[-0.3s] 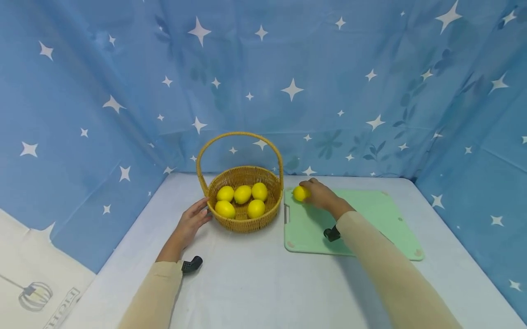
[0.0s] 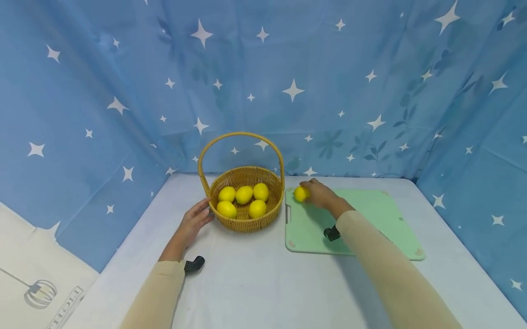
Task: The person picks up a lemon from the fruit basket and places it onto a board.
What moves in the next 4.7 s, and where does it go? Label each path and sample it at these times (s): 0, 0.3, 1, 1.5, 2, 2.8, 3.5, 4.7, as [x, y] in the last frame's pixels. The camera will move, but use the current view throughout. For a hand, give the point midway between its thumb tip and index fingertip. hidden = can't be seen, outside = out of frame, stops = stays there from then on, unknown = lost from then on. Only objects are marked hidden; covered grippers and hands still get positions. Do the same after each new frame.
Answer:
right hand: [306, 194] [305, 193] [296, 193] [267, 207] [259, 206] [261, 203] [253, 210] [254, 209]

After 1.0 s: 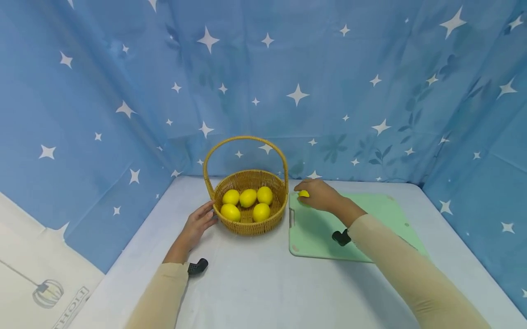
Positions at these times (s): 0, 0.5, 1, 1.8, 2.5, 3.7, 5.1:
yellow lemon: [261, 213] [261, 213] [261, 213] [260, 212] [256, 212] [257, 212] [283, 194]
right hand: [300, 197] [270, 210] [263, 209] [265, 206] [256, 213] [257, 212] [288, 197]

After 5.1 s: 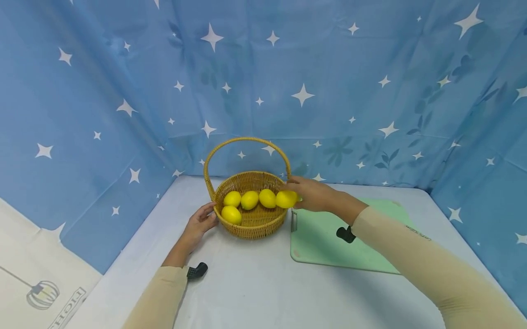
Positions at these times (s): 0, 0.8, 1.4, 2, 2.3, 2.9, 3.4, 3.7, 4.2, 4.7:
yellow lemon: [287, 199] [323, 206] [342, 207] [343, 203] stops
right hand: [291, 201] [328, 209] [347, 207] [349, 205] [349, 204] [350, 204] [353, 204] [352, 203] [329, 206] [296, 211]

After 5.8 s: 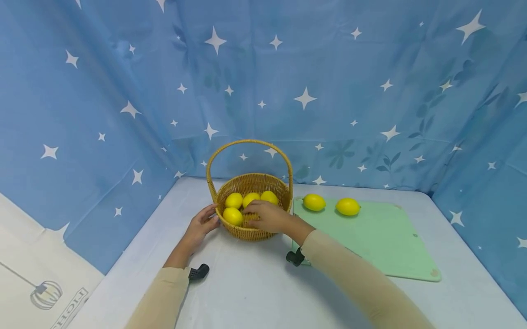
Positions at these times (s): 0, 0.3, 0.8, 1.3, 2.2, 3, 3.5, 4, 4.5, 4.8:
yellow lemon: [233, 217] [233, 217] [232, 216] [233, 217] [236, 220] [241, 222] [246, 223] [247, 221] [251, 216] [257, 214]

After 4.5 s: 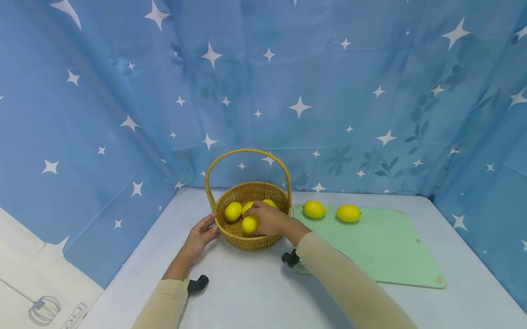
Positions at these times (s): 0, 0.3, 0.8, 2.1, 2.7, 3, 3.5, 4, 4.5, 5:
yellow lemon: [250, 224] [256, 222] [264, 217] [310, 207] [335, 203] [346, 202] [366, 201] [379, 202] [386, 210] [388, 212]
right hand: [250, 226] [255, 224] [263, 217] [310, 207] [336, 203] [348, 202] [367, 202] [380, 201] [387, 209] [390, 210]

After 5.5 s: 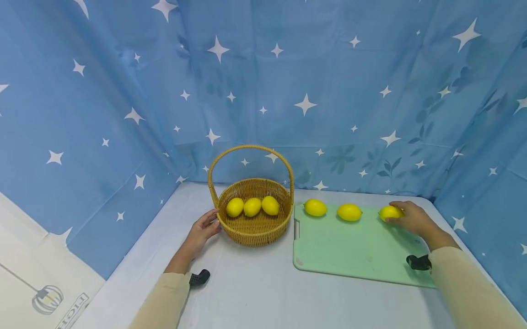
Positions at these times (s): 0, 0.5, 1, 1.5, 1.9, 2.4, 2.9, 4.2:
right hand: [392, 213] [391, 213] [391, 212] [390, 211] [387, 212] [368, 214] [325, 215] [273, 210]

